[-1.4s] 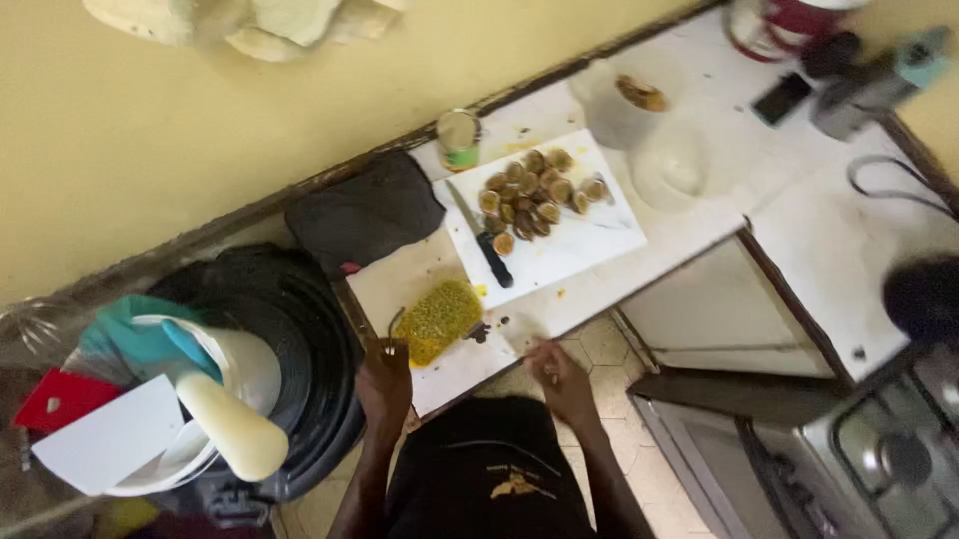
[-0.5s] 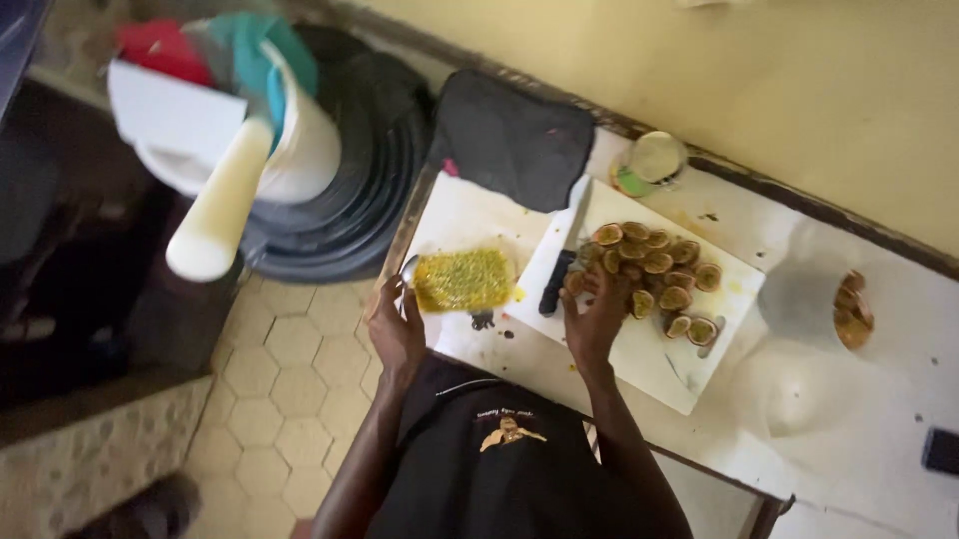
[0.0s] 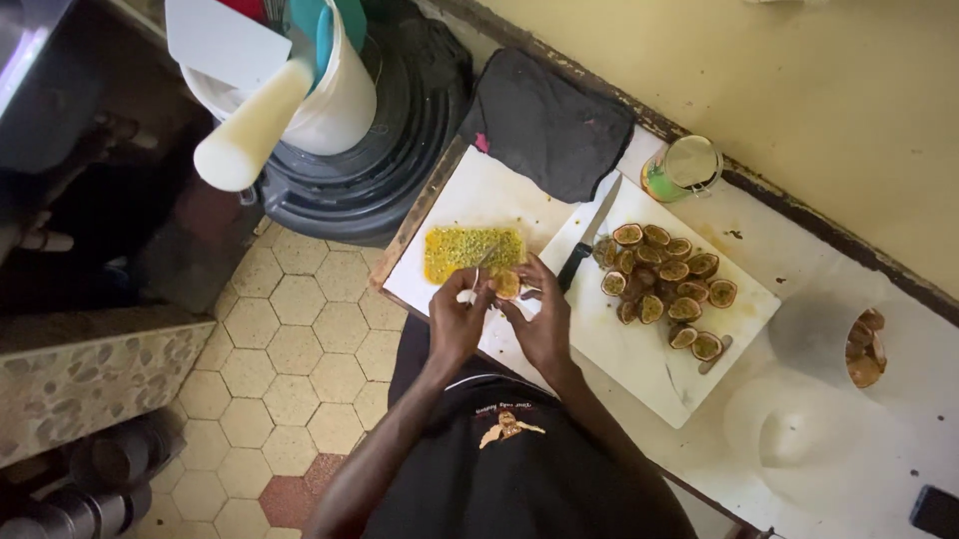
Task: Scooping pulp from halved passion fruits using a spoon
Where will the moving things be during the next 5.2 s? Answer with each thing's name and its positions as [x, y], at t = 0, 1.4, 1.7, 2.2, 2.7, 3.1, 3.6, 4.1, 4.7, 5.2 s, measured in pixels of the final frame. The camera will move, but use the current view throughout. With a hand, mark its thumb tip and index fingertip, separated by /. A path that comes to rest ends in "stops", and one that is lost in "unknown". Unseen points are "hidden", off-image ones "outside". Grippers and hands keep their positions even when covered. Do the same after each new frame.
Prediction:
metal spoon: [484, 265] [467, 260] [466, 267] [470, 260] [466, 255] [468, 268] [455, 261] [456, 261] [464, 265] [464, 268]
passion fruit half: [506, 283] [495, 259] [487, 259] [490, 257] [491, 257] [484, 261] [487, 260] [490, 261] [480, 260] [488, 260]
left hand: [491, 282]/[485, 284] [459, 269]/[457, 280] [462, 271]/[467, 281] [455, 270]/[461, 278] [453, 265]/[447, 268] [459, 272]/[460, 293] [444, 270]/[447, 289] [442, 270]/[432, 288] [430, 267]/[436, 281] [457, 273]/[446, 293]
right hand: [497, 302]/[533, 253] [494, 267]/[506, 243] [486, 271]/[497, 245] [489, 263]/[495, 243] [498, 257]/[498, 242] [482, 268]/[492, 242] [487, 266]/[494, 243] [492, 267]/[498, 244] [478, 266]/[487, 243] [487, 267]/[495, 243]

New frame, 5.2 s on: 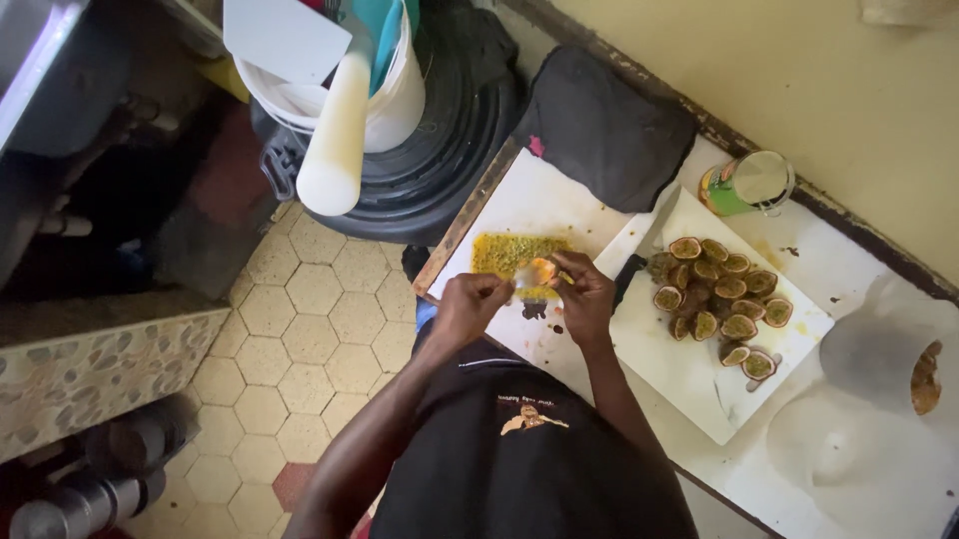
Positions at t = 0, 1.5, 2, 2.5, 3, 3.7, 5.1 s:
metal spoon: [523, 280] [505, 268] [522, 266] [523, 276] [517, 270] [502, 270] [530, 288]
passion fruit half: [544, 271] [577, 268] [754, 339] outside outside outside hidden
passion fruit half: [758, 365] [758, 365] [758, 365] [758, 365] [758, 365] [781, 374] [546, 283]
left hand: [516, 285]/[503, 305] [488, 281]/[492, 293] [507, 272]/[506, 294] [510, 285]/[508, 311] [502, 278]/[504, 300] [491, 278]/[496, 293] [522, 304]/[501, 320]
right hand: [546, 279]/[553, 254] [596, 272]/[599, 249] [762, 357]/[785, 348] outside [905, 371]/outside [779, 379]/[809, 373] [545, 298]/[557, 267]

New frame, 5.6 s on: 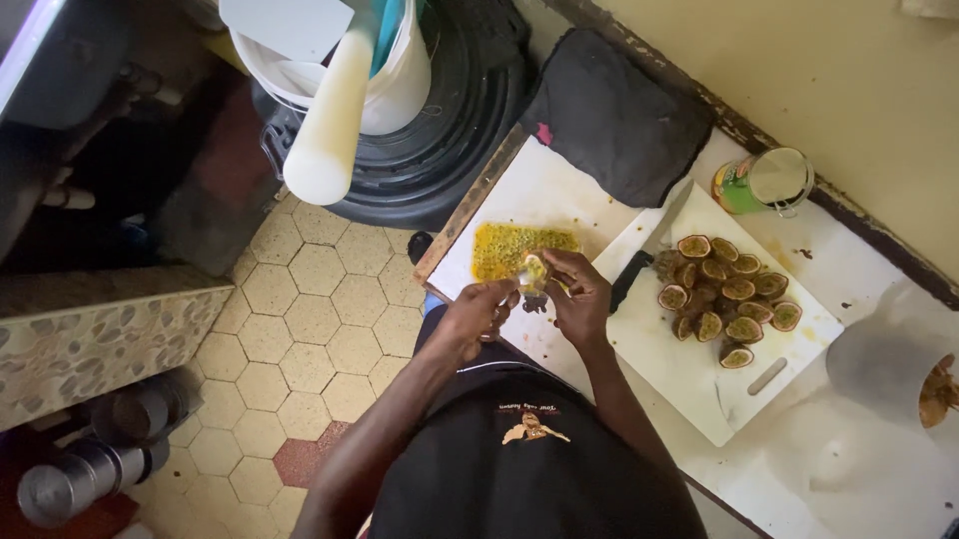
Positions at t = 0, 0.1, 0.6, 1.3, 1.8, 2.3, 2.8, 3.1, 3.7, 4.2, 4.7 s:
metal spoon: [523, 280] [526, 276] [524, 268] [521, 265] [527, 257] [528, 270] [528, 265] [528, 263] [523, 252] [521, 267] [506, 269]
passion fruit half: [533, 268] [538, 266] [538, 264] [536, 260] [548, 257] [538, 262] [546, 258] [548, 257] [539, 245] [541, 260] [550, 257]
left hand: [511, 284]/[510, 301] [515, 282]/[516, 301] [511, 278]/[501, 287] [496, 277]/[490, 284] [492, 264]/[502, 267] [521, 277]/[526, 288] [512, 278]/[519, 285] [517, 273]/[512, 277] [509, 259]/[515, 268] [512, 267]/[510, 279] [500, 279]/[496, 282]
right hand: [537, 276]/[545, 251] [541, 273]/[549, 244] [539, 279]/[546, 245] [536, 275]/[542, 242] [551, 268]/[557, 238] [542, 270]/[550, 244] [550, 264]/[556, 235] [553, 266]/[557, 238] [542, 251]/[550, 227] [546, 267]/[553, 244] [556, 269]/[563, 240]

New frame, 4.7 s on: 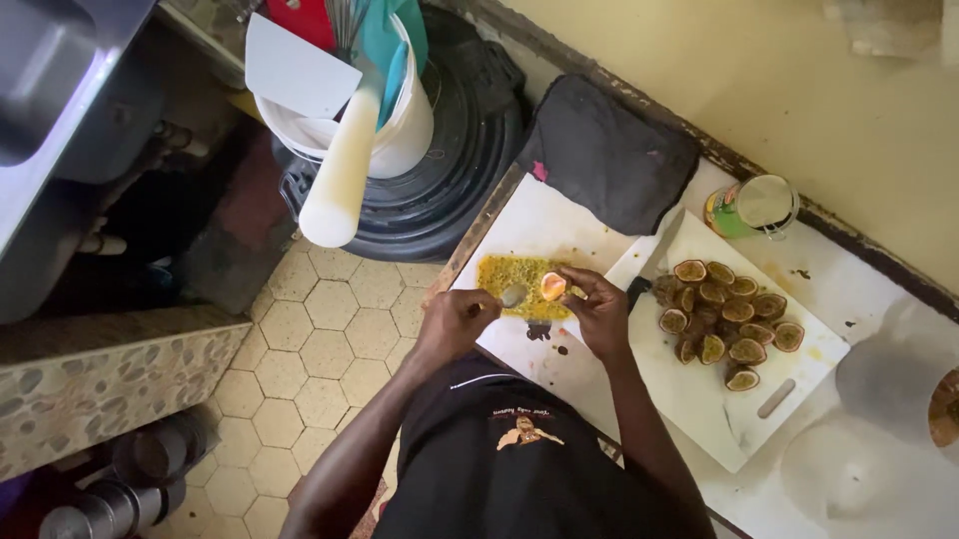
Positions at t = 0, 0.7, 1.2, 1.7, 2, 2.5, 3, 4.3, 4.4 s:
metal spoon: [509, 298] [498, 295] [505, 281] [532, 278] [518, 283] [525, 289] [532, 311] stops
passion fruit half: [553, 284] [568, 286] outside outside outside outside hidden hidden hidden
passion fruit half: [742, 379] [742, 379] [742, 379] [742, 379] [740, 381] [680, 320] [550, 302] stops
left hand: [504, 307]/[500, 310] [482, 305]/[490, 307] [492, 294]/[492, 307] [520, 291]/[524, 306] [507, 301]/[509, 311] [517, 304]/[520, 313] [524, 324]/[522, 326] [523, 317]/[515, 318] [522, 323]/[513, 322]
right hand: [557, 297]/[563, 268] [565, 297]/[566, 276] [950, 384]/outside [838, 361]/[879, 363] [724, 371]/[754, 374] [651, 316]/[693, 298] [546, 319]/[563, 284] [561, 304]/[557, 281] [560, 304]/[555, 278]

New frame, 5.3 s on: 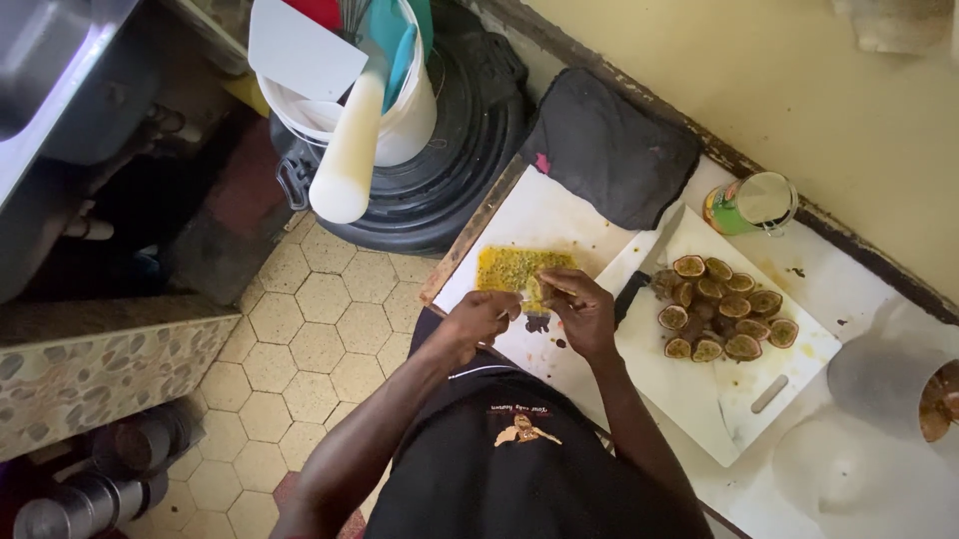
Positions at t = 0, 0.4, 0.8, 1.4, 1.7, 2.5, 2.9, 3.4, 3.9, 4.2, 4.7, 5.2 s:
metal spoon: [526, 298] [533, 290] [533, 284] [520, 292] [521, 295] [489, 273] [508, 283] [527, 277] [523, 287] [518, 282] [537, 299] [534, 291]
passion fruit half: [539, 289] [543, 286] [554, 279] [551, 279] [546, 286] [561, 278] [749, 301] outside hidden hidden hidden hidden
passion fruit half: [742, 347] [742, 347] [742, 347] [742, 347] [742, 347] [742, 347] [742, 347] [742, 347] [742, 347] [756, 346] [587, 292] [545, 293]
left hand: [512, 290]/[505, 309] [520, 303]/[519, 319] [520, 301]/[501, 306] [506, 297]/[503, 310] [518, 301]/[502, 317] [476, 283]/[477, 306] [493, 297]/[493, 313] [517, 285]/[501, 311] [509, 296]/[501, 324] [503, 293]/[499, 317] [528, 316]/[524, 316] [522, 308]/[506, 314]
right hand: [540, 296]/[543, 271] [545, 296]/[547, 269] [554, 289]/[556, 262] [555, 287]/[559, 258] [551, 294]/[554, 267] [565, 286]/[572, 259] [730, 316]/[762, 308] outside [730, 358]/[757, 352] [747, 353]/[774, 345] [579, 313]/[600, 279] [550, 308]/[556, 275]

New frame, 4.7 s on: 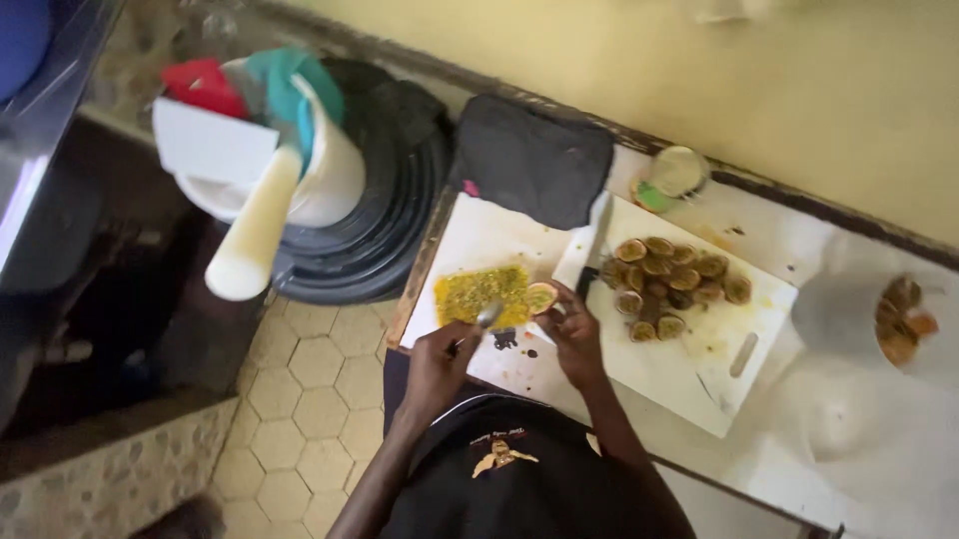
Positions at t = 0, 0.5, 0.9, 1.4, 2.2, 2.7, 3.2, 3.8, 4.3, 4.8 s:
passion fruit half: [541, 296] [500, 307] [497, 304] [506, 296] [495, 300] [503, 296] [505, 298] [500, 297] [503, 305] [507, 297]
left hand: [482, 334]/[479, 335] [474, 328]/[462, 337] [486, 323]/[483, 341] [468, 325]/[468, 331] [484, 308]/[483, 334] [486, 314]/[488, 333] [479, 325]/[468, 330] [471, 316]/[474, 338] [478, 320]/[464, 341] [484, 322]/[472, 326]
right hand: [537, 319]/[551, 281] [506, 321]/[506, 287] [501, 318]/[503, 287] [519, 303]/[512, 273] [494, 318]/[492, 289] [506, 313]/[506, 281] [508, 312]/[503, 280] [504, 308]/[501, 277] [510, 314]/[505, 284] [512, 310]/[506, 279]

